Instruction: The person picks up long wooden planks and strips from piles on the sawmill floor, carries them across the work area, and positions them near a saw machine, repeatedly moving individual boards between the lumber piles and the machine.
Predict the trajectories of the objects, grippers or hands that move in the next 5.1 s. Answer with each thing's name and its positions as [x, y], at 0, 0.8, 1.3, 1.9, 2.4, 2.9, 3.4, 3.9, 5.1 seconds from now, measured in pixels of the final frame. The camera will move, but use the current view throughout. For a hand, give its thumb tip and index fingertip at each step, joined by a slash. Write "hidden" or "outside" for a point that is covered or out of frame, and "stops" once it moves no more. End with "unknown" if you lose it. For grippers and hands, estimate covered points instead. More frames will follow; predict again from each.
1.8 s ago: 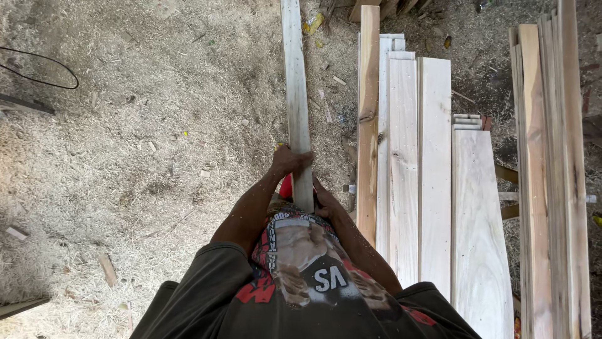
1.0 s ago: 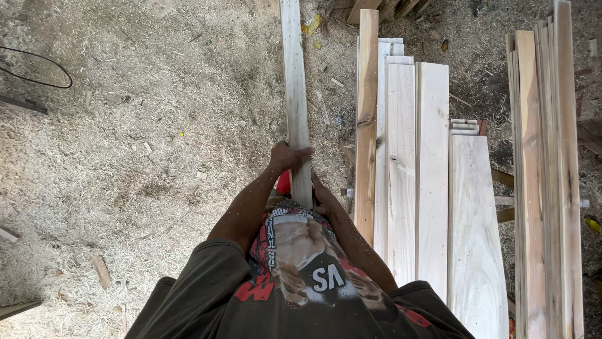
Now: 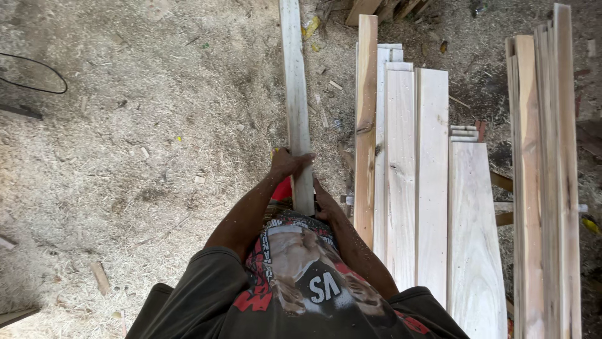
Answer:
long pale wooden plank: [297, 104] [293, 100] [294, 95] [293, 89] [293, 85] [291, 79] [291, 71] [289, 61] [288, 41]
left hand: [312, 157]/[299, 161] [304, 152]/[292, 155] [304, 147]/[291, 151] [304, 140]/[291, 142] [304, 135]/[292, 138] [302, 127]/[292, 131] [302, 120]/[292, 126] [300, 111]/[288, 118] [299, 94]/[284, 104]
right hand: [315, 174]/[299, 190] [310, 170]/[293, 182] [311, 166]/[294, 175] [310, 157]/[289, 169] [309, 150]/[287, 163] [308, 145]/[287, 158] [307, 136]/[288, 144] [305, 128]/[284, 141] [303, 110]/[283, 123]

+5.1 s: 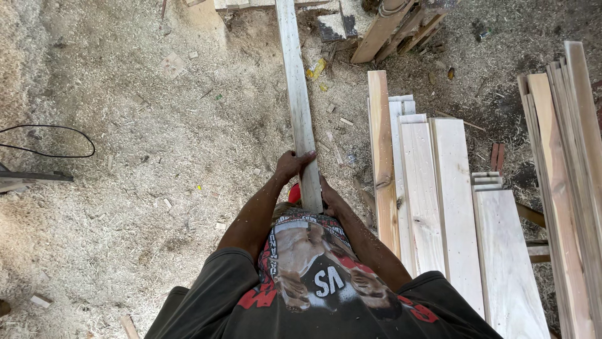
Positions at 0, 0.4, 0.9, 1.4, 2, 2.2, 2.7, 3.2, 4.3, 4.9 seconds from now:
long pale wooden plank: [300, 104] [300, 100] [299, 93] [300, 88] [297, 77] [296, 76] [298, 81] [300, 75] [295, 51] [294, 41]
left hand: [315, 153]/[300, 159] [315, 149]/[301, 156] [315, 143]/[303, 151] [314, 137]/[300, 144] [311, 123]/[298, 134] [311, 121]/[297, 132] [312, 122]/[301, 130] [311, 120]/[301, 127] [306, 99]/[296, 109] [305, 88]/[292, 97]
right hand: [319, 168]/[301, 179] [320, 165]/[301, 176] [320, 159]/[301, 172] [321, 154]/[301, 169] [318, 142]/[299, 156] [316, 140]/[296, 155] [319, 139]/[301, 155] [320, 136]/[300, 149] [314, 113]/[295, 127] [313, 105]/[295, 118]

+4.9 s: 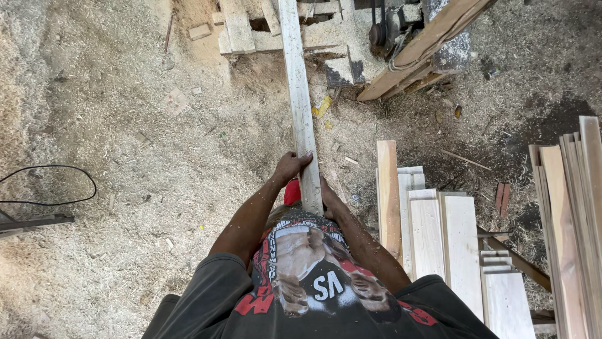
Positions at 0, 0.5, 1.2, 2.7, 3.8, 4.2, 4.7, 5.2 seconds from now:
long pale wooden plank: [301, 105] [298, 96] [297, 81] [293, 55] [293, 35] [293, 31] [294, 41] [293, 37]
left hand: [312, 155]/[298, 157] [310, 145]/[297, 149] [308, 133]/[298, 141] [305, 108]/[293, 117] [306, 89]/[291, 98] [308, 84]/[295, 96] [308, 94]/[298, 106] [306, 96]/[299, 108]
right hand: [320, 171]/[301, 180] [318, 160]/[298, 171] [315, 149]/[296, 160] [312, 121]/[290, 136] [309, 101]/[291, 116] [311, 97]/[293, 114] [311, 100]/[293, 123] [307, 98]/[292, 115]

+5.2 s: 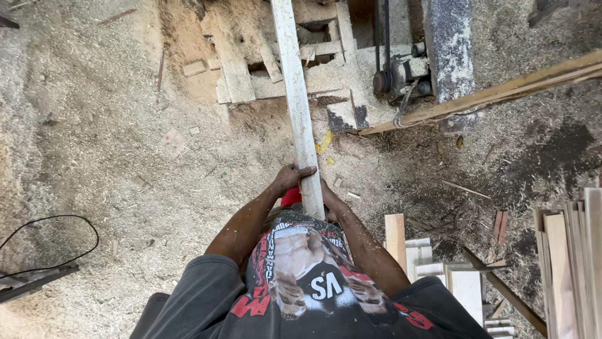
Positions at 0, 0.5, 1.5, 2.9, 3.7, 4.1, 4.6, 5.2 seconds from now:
long pale wooden plank: [299, 108] [296, 101] [294, 83] [291, 61] [290, 53] [290, 48] [289, 41] [313, 57]
left hand: [314, 169]/[306, 173] [311, 162]/[303, 169] [308, 141]/[299, 151] [306, 118]/[297, 131] [305, 104]/[296, 117] [304, 95]/[295, 110] [303, 83]/[297, 97] [296, 84]/[286, 95]
right hand: [314, 173]/[299, 187] [314, 167]/[301, 179] [311, 145]/[295, 162] [307, 120]/[289, 138] [303, 108]/[289, 124] [304, 101]/[288, 118] [300, 86]/[285, 105] [319, 91]/[311, 114]

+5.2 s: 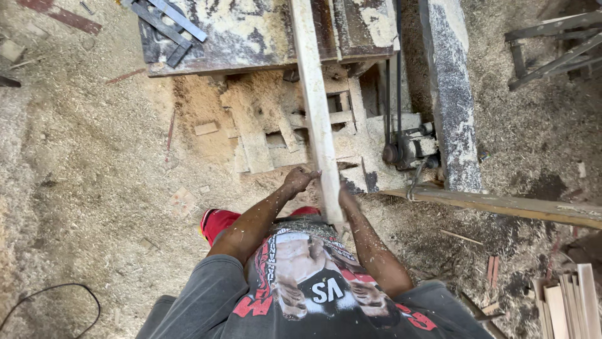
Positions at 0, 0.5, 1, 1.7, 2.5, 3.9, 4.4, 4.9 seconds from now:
long pale wooden plank: [318, 113] [366, 100] [366, 100] [366, 100] [366, 100] outside outside outside
left hand: [320, 172]/[308, 175] [194, 91]/[194, 103] outside outside outside outside outside outside
right hand: [341, 176]/[331, 193] [199, 101]/[209, 109] outside outside outside outside outside outside

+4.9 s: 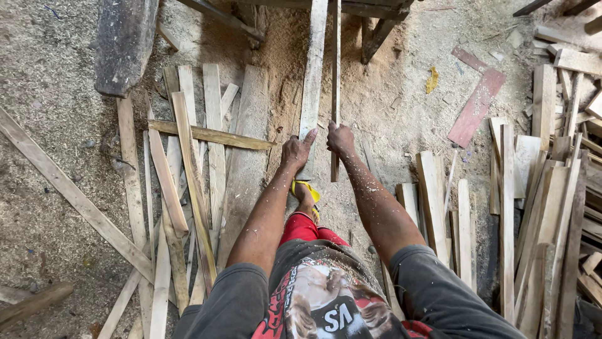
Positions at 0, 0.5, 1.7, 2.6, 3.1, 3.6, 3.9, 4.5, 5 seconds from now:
long pale wooden plank: [311, 87] [309, 95] [306, 116] [304, 147] [301, 160] [298, 169] [299, 170] [299, 181] [298, 196]
thin wooden strip: [336, 89] [336, 97] [338, 117] [338, 147] [338, 161] [336, 172] [336, 175] [337, 187] [336, 202]
left hand: [319, 128]/[298, 141] [316, 142]/[295, 153] [313, 173]/[294, 181] [311, 200]/[292, 205] [307, 216]/[288, 219] [305, 226]/[287, 229] [306, 231]/[289, 234] [305, 242]/[289, 243] [306, 255]/[291, 253]
right hand: [328, 115]/[328, 130] [328, 129]/[327, 151] [331, 162]/[331, 179] [332, 188]/[332, 204] [332, 203]/[333, 218] [332, 215]/[330, 229] [331, 221]/[330, 235] [331, 231]/[331, 243] [331, 243]/[330, 258]

